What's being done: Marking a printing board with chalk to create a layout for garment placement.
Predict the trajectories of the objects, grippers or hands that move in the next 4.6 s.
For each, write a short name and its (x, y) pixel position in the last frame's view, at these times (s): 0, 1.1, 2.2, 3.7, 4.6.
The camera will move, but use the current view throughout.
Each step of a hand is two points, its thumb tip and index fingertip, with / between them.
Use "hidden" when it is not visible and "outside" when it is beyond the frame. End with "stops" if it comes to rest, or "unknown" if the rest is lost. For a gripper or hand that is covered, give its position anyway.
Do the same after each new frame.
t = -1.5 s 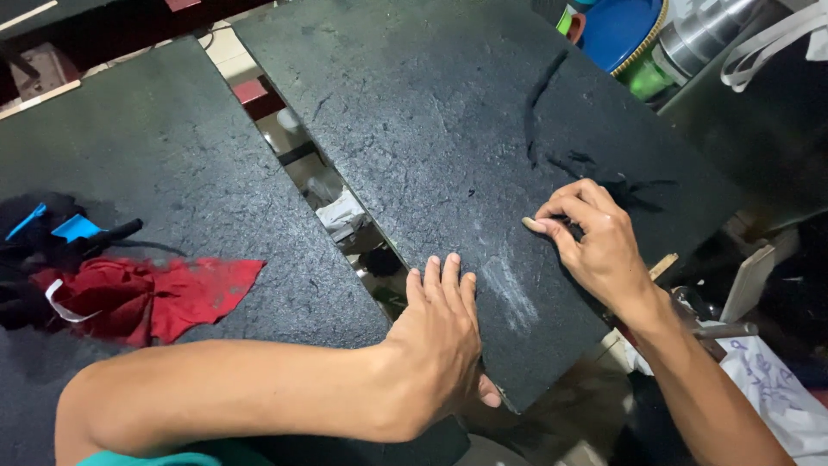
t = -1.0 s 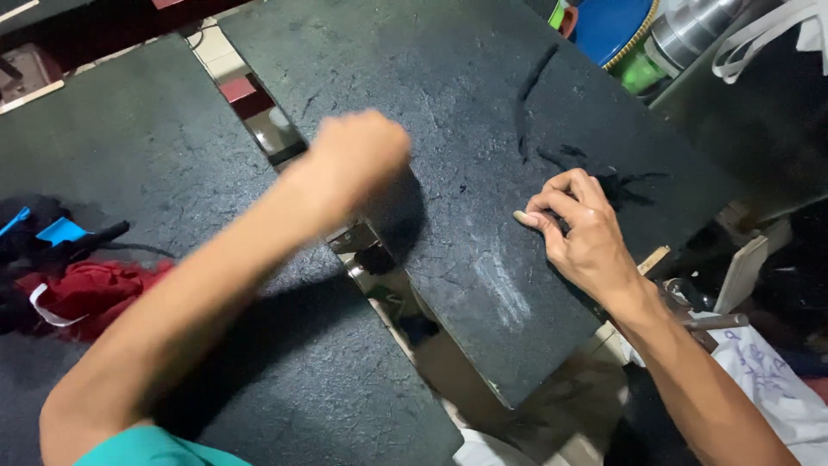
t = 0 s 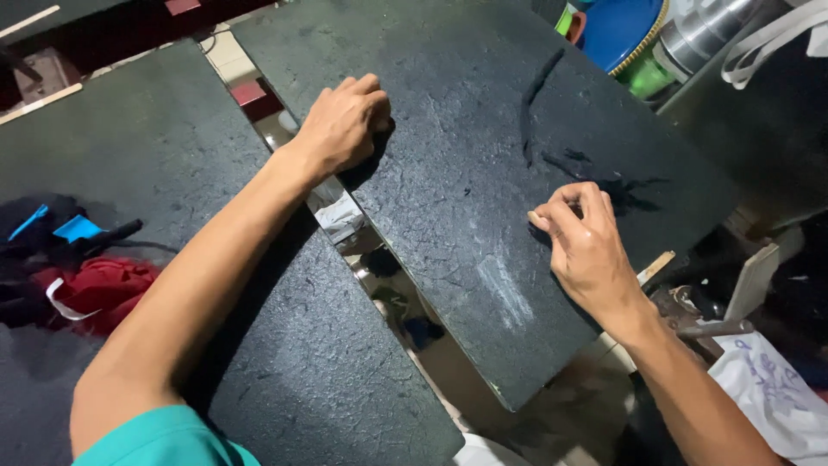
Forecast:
left hand: (362, 120)/(374, 118) (485, 167)/(479, 171) (474, 202)/(464, 193) (473, 160)/(468, 159) (461, 152)/(459, 157)
right hand: (549, 217)/(541, 221) (542, 209)/(539, 215) (608, 199)/(600, 184) (690, 197)/(682, 185) (746, 206)/(752, 181)

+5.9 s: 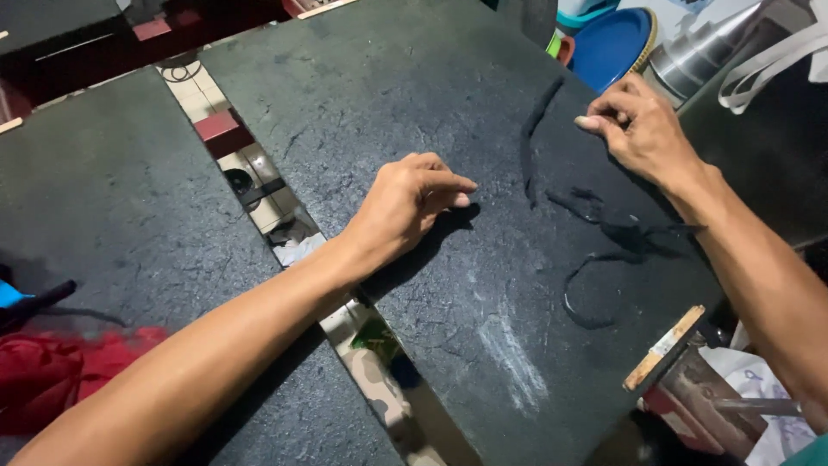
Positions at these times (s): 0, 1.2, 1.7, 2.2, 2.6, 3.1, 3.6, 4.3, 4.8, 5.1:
small translucent white scrap: hidden hidden hidden hidden hidden hidden (490, 233) (471, 236) (459, 233) (461, 233)
left hand: (469, 200)/(474, 189) (459, 195)/(474, 191) (473, 212)/(486, 219) (480, 214)/(473, 216) (484, 233)/(483, 235) (507, 242)/(509, 223) (503, 236)/(514, 216) (487, 232)/(488, 229) (492, 232)/(491, 220) (494, 233)/(489, 222)
right hand: (585, 120)/(589, 118) (586, 117)/(594, 112) (600, 112)/(606, 114) outside (619, 433)/(629, 424) (633, 448)/(635, 438) (636, 435)/(628, 425) (646, 451)/(626, 426) (666, 431)/(648, 416) (640, 437)/(632, 422)

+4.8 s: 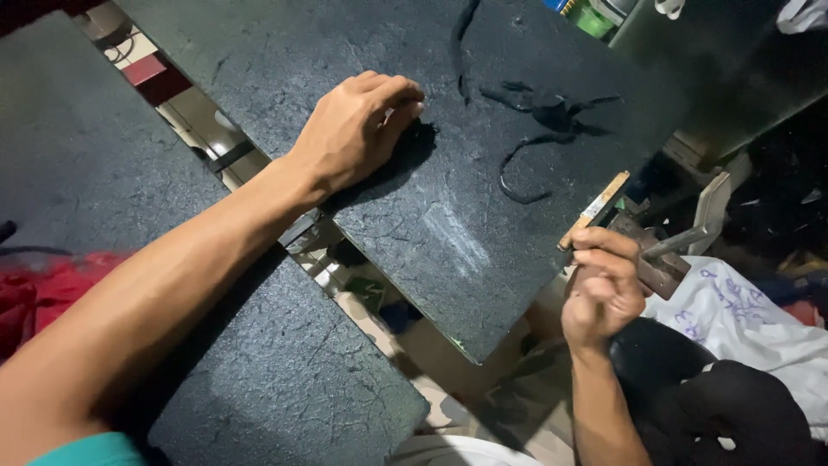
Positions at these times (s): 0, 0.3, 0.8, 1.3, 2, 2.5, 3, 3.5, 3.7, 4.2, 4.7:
small translucent white scrap: (388, 115) (389, 114) hidden hidden hidden hidden (350, 124) (337, 119) (337, 119) (338, 117) (406, 116)
left hand: (418, 108)/(417, 99) (419, 107)/(415, 101) (415, 111)/(415, 105) (417, 105)/(418, 99) (350, 56)/(364, 54) (354, 55)/(366, 52) (352, 49)/(364, 51) (332, 40)/(352, 43) (322, 37)/(344, 38) (332, 34)/(350, 35) (414, 94)/(410, 78)
right hand: (594, 269)/(578, 259) (567, 269)/(563, 264) (572, 266)/(565, 264) (705, 223)/(707, 249) (427, 112)/(441, 115) (428, 120)/(442, 124) (416, 94)/(427, 82) (408, 96)/(457, 110) (394, 116)/(407, 109) (384, 89)/(422, 115) (383, 63)/(409, 111)

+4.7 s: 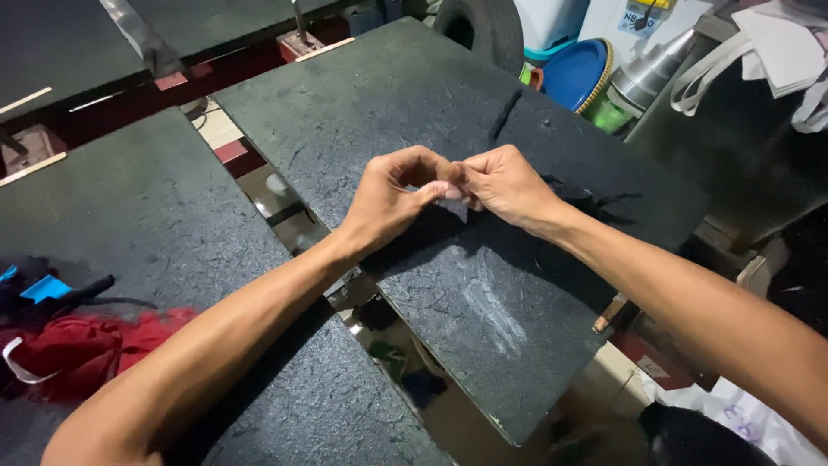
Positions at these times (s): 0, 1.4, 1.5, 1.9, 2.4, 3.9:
left hand: (462, 190)/(459, 177) (430, 158)/(403, 189) (443, 183)/(434, 186) (453, 205)/(451, 215) (455, 202)/(456, 213) (427, 203)/(436, 218)
right hand: (435, 162)/(454, 201) (716, 246)/(695, 277) (682, 292)/(668, 291) (681, 278)/(674, 289) (757, 289)/(739, 300) (654, 309)/(620, 281)

